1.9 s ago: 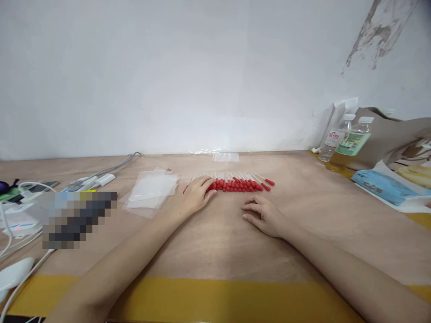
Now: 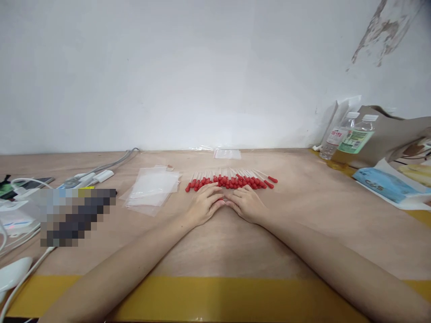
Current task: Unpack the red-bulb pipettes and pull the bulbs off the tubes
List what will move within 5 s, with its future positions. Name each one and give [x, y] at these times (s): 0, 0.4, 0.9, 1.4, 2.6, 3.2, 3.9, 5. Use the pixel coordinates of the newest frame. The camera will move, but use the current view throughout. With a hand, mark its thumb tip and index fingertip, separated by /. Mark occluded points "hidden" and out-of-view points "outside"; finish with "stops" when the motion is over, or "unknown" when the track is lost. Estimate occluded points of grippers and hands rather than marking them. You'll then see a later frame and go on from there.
red pipette bulb: [222, 200] [224, 201] hidden hidden [183, 196] stops
clear pipette tube: [228, 200] [230, 201] [229, 205] [241, 194] hidden hidden hidden hidden
clear pipette tube: hidden hidden hidden hidden hidden hidden [232, 189] [229, 205]
left hand: [224, 202]/[226, 196] [225, 201]/[226, 200] [223, 202]/[223, 207] [210, 199]/[209, 205] [188, 187]/[181, 184] [203, 174]/[198, 178] [215, 196]/[212, 198] [225, 206]/[224, 207]
right hand: [226, 203]/[226, 199] [228, 202]/[229, 204] [231, 203]/[231, 205] [245, 198]/[239, 195] [228, 212]/[229, 200] [229, 211]/[230, 195] [237, 198]/[245, 174] [234, 205]/[230, 208]

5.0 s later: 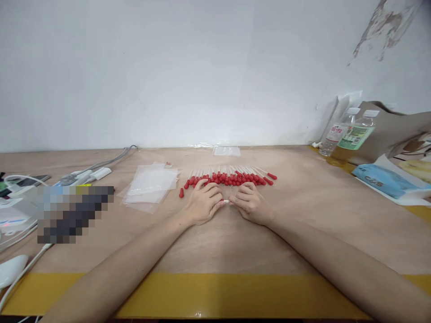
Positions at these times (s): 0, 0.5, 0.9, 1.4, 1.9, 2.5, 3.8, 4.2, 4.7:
clear pipette tube: [228, 202] [228, 205] [236, 187] [236, 198] hidden hidden hidden hidden hidden
red pipette bulb: hidden hidden hidden hidden hidden [199, 186] [223, 202] stops
left hand: [224, 202]/[222, 203] [222, 205]/[222, 208] [194, 185]/[194, 193] [181, 188]/[178, 182] [189, 186]/[183, 185] [200, 188]/[200, 186] [224, 204]/[224, 206] [222, 207]/[225, 209] [223, 203]/[226, 205]
right hand: [233, 202]/[229, 204] [238, 205]/[228, 207] [245, 191]/[239, 186] [239, 197]/[238, 199] [232, 207]/[234, 198] [237, 195]/[241, 174] [236, 203]/[228, 203] [236, 206]/[227, 205] [230, 205]/[225, 203]

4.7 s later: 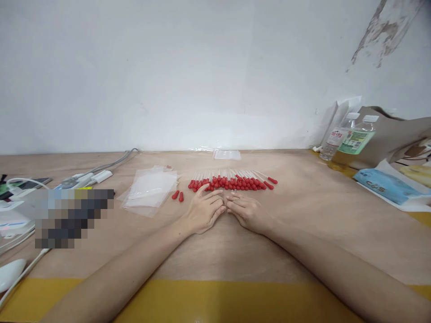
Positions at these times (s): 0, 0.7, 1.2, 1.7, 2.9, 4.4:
red pipette bulb: [223, 207] [221, 209] [220, 210] [176, 179] [176, 196] [176, 196]
clear pipette tube: [227, 208] [227, 211] [226, 212] [244, 193] [239, 206] hidden
left hand: [224, 207]/[226, 209] [222, 209]/[224, 213] [218, 210]/[221, 215] [177, 183]/[180, 182] [177, 182]/[175, 183] [213, 205]/[216, 200]
right hand: [230, 210]/[225, 207] [235, 212]/[228, 210] [239, 213]/[229, 211] [253, 197]/[249, 197] [241, 198]/[239, 199] [234, 201]/[229, 191]

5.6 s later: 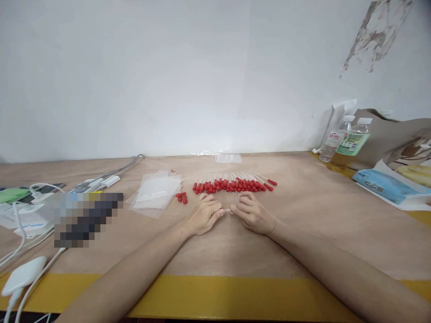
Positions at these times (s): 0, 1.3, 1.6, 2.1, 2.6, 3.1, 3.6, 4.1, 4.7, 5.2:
red pipette bulb: [223, 211] [189, 186] [176, 185] [181, 192] stops
clear pipette tube: [228, 211] [241, 189] [244, 203] hidden hidden hidden hidden hidden hidden hidden
red pipette bulb: hidden hidden hidden hidden hidden hidden [216, 198] [222, 204] [223, 210] [221, 213]
clear pipette tube: hidden hidden hidden hidden hidden hidden [229, 199] [227, 206] [228, 211] [228, 215]
left hand: [224, 211]/[216, 218] [188, 187]/[192, 192] [180, 186]/[177, 183] [181, 184]/[178, 192] [194, 183]/[189, 186] unknown
right hand: [234, 211]/[230, 210] [252, 194]/[245, 187] [247, 196]/[246, 198] [236, 208]/[239, 205] [234, 210]/[236, 202] [237, 207]/[237, 202] [238, 203]/[238, 187] [229, 207]/[227, 205] [232, 211]/[232, 213] [239, 215]/[232, 218]

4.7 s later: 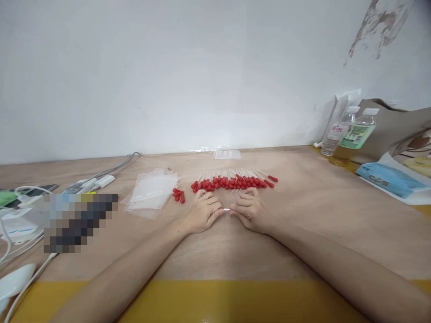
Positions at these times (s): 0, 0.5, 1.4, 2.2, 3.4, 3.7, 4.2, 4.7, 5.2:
red pipette bulb: [222, 210] [220, 214] [173, 190] hidden [172, 191] [172, 191] [172, 191] [172, 191] hidden
red pipette bulb: hidden hidden hidden hidden [220, 205] [224, 206] [224, 210] [206, 198] [190, 186]
clear pipette tube: hidden hidden hidden hidden [227, 205] [229, 207] [229, 211] [228, 215] [238, 186]
left hand: [223, 210]/[218, 215] [221, 214]/[216, 221] [171, 179]/[171, 185] [191, 182]/[186, 181] [223, 206]/[222, 205] [224, 207]/[225, 206] [224, 210]/[220, 216] [222, 213]/[220, 221] [189, 186]/[193, 194]
right hand: [232, 210]/[232, 212] [239, 214]/[232, 217] [229, 206]/[229, 202] [236, 198]/[235, 197] [231, 208]/[224, 203] [232, 209]/[225, 207] [234, 212]/[229, 212] [238, 214]/[229, 214] [247, 191]/[240, 185]

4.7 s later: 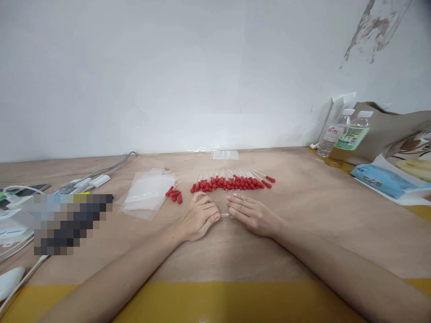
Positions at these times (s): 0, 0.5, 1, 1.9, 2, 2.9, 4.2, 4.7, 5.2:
red pipette bulb: [203, 198] [187, 186] [166, 184] hidden hidden [169, 189] hidden hidden hidden
clear pipette tube: [225, 215] [235, 187] [232, 199] hidden hidden hidden hidden hidden hidden
red pipette bulb: hidden hidden hidden hidden hidden [220, 204] [193, 190] [164, 182] hidden
clear pipette tube: hidden hidden hidden hidden hidden [231, 203] [244, 187] [248, 198] [243, 206]
left hand: [219, 213]/[217, 222] [187, 186]/[190, 195] [172, 183]/[169, 181] [193, 190]/[190, 191] [192, 188]/[190, 191] [213, 208]/[217, 203] [195, 191]/[197, 198] [170, 182]/[169, 175] [174, 181]/[174, 180]
right hand: [236, 215]/[226, 214] [244, 192]/[238, 185] [233, 200]/[230, 201] [234, 199]/[235, 197] [236, 197]/[236, 196] [233, 206]/[227, 202] [251, 193]/[244, 188] [254, 197]/[249, 198] [246, 201]/[242, 202]

